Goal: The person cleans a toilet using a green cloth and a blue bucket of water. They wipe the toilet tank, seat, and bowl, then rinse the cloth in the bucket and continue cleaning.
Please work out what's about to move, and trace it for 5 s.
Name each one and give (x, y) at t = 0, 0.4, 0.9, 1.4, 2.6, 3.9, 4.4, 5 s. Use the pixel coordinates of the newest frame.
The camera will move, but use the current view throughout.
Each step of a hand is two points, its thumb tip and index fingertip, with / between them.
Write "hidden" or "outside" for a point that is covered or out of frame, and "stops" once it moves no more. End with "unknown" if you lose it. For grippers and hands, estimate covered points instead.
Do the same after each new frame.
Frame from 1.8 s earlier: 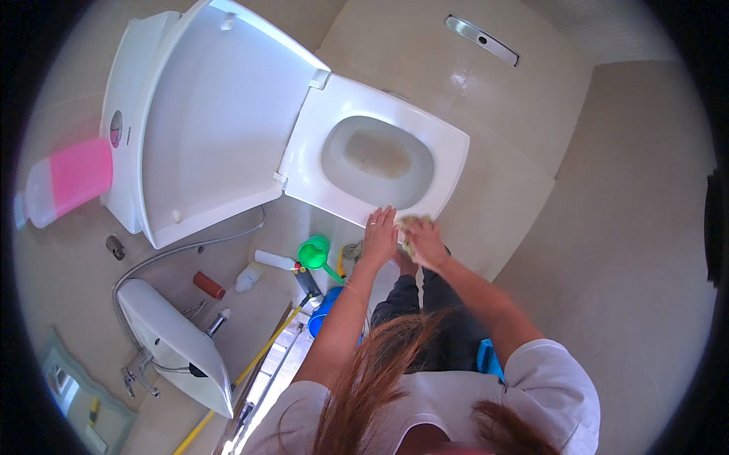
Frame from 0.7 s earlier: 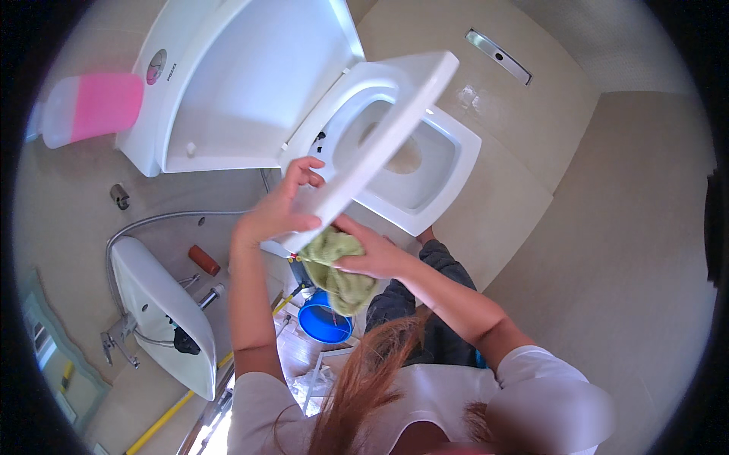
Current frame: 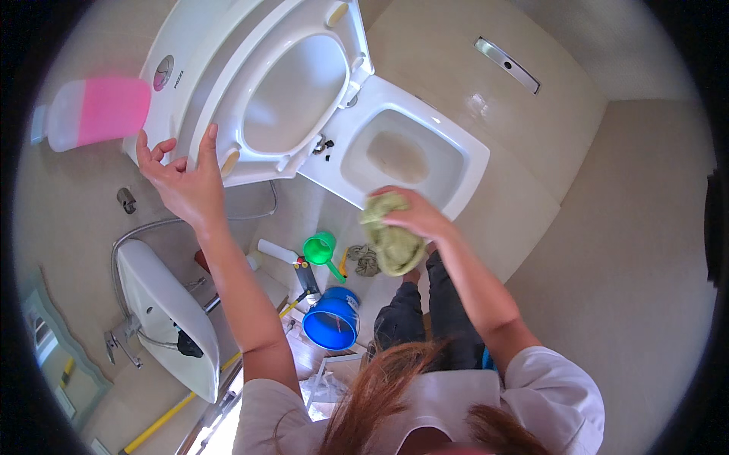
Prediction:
light green cloth: (391, 234) (397, 98) (367, 113) (466, 153) (430, 271) (349, 137) (342, 166) (442, 233)
small black piece: (328, 149) (328, 149) (328, 149) (328, 149) (331, 168) (303, 254) (303, 281) (129, 314)
left hand: (213, 129)/(153, 130) (212, 142)/(167, 143) (207, 158)/(165, 165) (196, 164)/(158, 163) (335, 164)/(327, 172) (308, 256)/(308, 252) (307, 281)/(306, 274) (133, 302)/(133, 299)
right hand: (384, 217)/(374, 196) (393, 105)/(409, 78) (374, 126)/(358, 110) (465, 159)/(476, 132) (434, 276)/(429, 261) (350, 145)/(343, 125) (348, 181)/(329, 170) (445, 248)/(436, 242)

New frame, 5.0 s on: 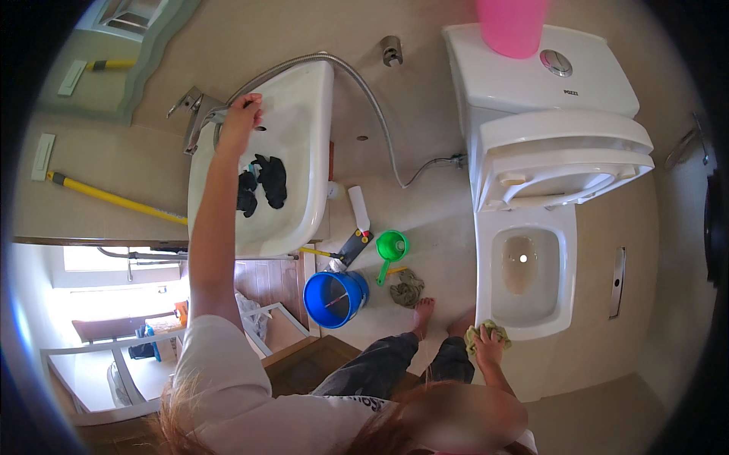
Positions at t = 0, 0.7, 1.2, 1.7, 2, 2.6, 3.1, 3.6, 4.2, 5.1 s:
light green cloth: (487, 337) (539, 334) (421, 346) (394, 352) (353, 342) (313, 310) (322, 306) (349, 302) (337, 307) (321, 310)
left hand: (259, 101)/(261, 99) (252, 119)/(248, 102) (402, 334)/(389, 323) (380, 350)/(390, 348) (328, 353)/(338, 349) (305, 312)/(319, 308) (339, 314)/(321, 313) (364, 312)/(353, 305) (354, 304)/(344, 299) (309, 313)/(321, 302)
right hand: (477, 347)/(476, 338) (528, 336)/(546, 330) (424, 344)/(426, 333) (395, 350)/(392, 345) (368, 334)/(372, 324) (374, 297)/(389, 299) (340, 301)/(334, 293) (361, 301)/(358, 289) (329, 313)/(329, 313) (329, 299)/(331, 301)

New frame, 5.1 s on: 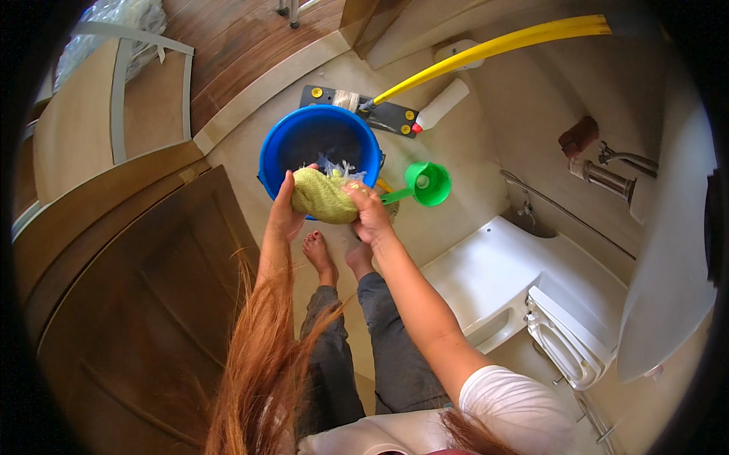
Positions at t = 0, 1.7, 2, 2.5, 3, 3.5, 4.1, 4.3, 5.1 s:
light green cloth: (325, 196) (329, 213) (329, 225) (305, 215) (297, 189) (323, 259) (325, 273) (330, 268) (329, 213)
red and white toothbrush: (320, 162) (320, 162) (320, 162) (332, 159) (344, 157) (292, 209) (283, 242) (290, 239) (325, 171)
left hand: (293, 175)/(319, 168) (359, 201)/(366, 208) (360, 210)/(360, 217) (316, 170)/(316, 154) (325, 175)/(323, 174) (308, 225)/(306, 231) (306, 248)/(312, 254) (313, 244)/(317, 251) (340, 183)/(333, 188)
right hand: (347, 186)/(338, 183) (312, 251)/(312, 247) (306, 258)/(303, 255) (319, 243)/(314, 233) (341, 213)/(336, 201) (310, 142)/(322, 126) (322, 179)/(328, 166) (321, 168)/(326, 158) (345, 202)/(337, 201)

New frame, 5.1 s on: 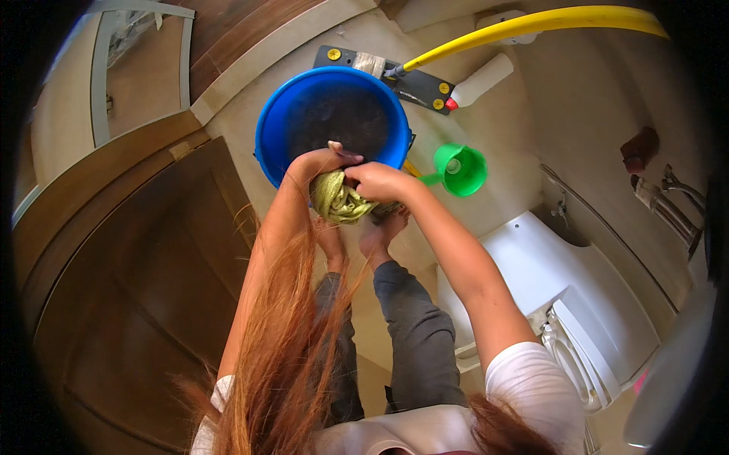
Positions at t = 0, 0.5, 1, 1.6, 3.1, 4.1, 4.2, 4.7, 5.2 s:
light green cloth: (341, 198) (356, 209) (351, 226) (319, 232) (279, 146) (279, 146) hidden hidden hidden
red and white toothbrush: (338, 149) (368, 164) (356, 181) (319, 167) hidden hidden hidden hidden hidden
green plastic dipper: (459, 171) (457, 172) (462, 179) (339, 115) (352, 145) (325, 161) (320, 162) (323, 156) (316, 157)
white bottle cap: (453, 166) (453, 166) (468, 154) hidden hidden hidden hidden hidden hidden
left hand: (356, 163)/(348, 168) (359, 179)/(348, 177) (360, 192)/(340, 184) (334, 176)/(323, 164) (347, 155)/(345, 150) (314, 162)/(309, 162) (311, 158)/(305, 158) (306, 143)/(299, 144) (296, 145)/(290, 141)
right hand: (361, 188)/(351, 184) (431, 169)/(423, 172) (443, 227)/(443, 222) (366, 155)/(369, 146) (362, 204)/(368, 176) unknown

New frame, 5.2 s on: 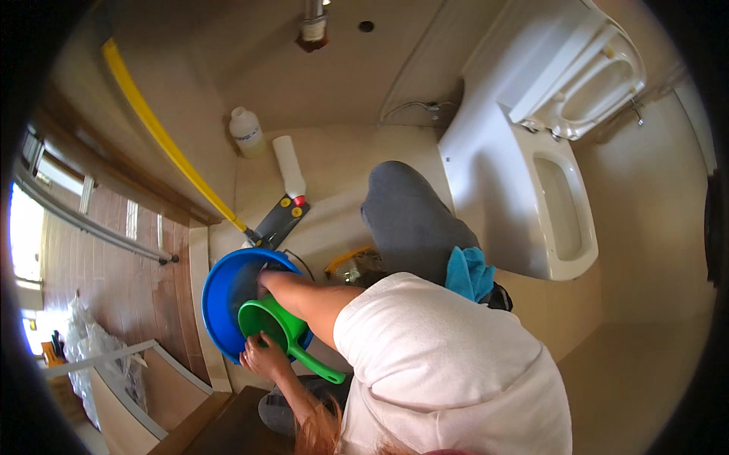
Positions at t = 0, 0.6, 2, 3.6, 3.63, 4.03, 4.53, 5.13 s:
green plastic dipper: (271, 326) (276, 311) (273, 293) stops
left hand: (261, 335)/(257, 338) (266, 325)/(265, 330) (265, 315)/(263, 314) (263, 325)/(262, 325) (266, 330)/(265, 330) (264, 333)/(263, 334) stops

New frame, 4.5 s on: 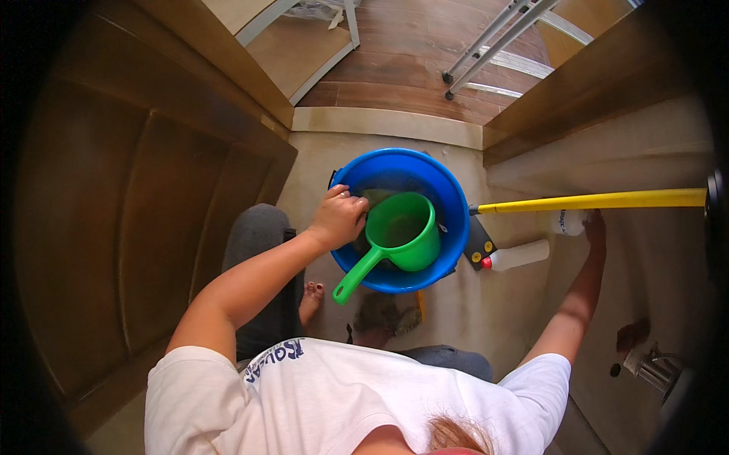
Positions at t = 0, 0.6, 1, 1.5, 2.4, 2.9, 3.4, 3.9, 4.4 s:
white bottle cap: hidden hidden (499, 202) (499, 202) (470, 195) (591, 218) (584, 220) (582, 217) (590, 218)
right hand: (581, 217)/(591, 208) (582, 209)/(595, 208) (574, 211)/(584, 202) (467, 216)/(471, 201) (471, 203)/(472, 184) (585, 215)/(598, 213) (583, 226)/(586, 206) (579, 216)/(588, 218) (586, 217)/(598, 206)

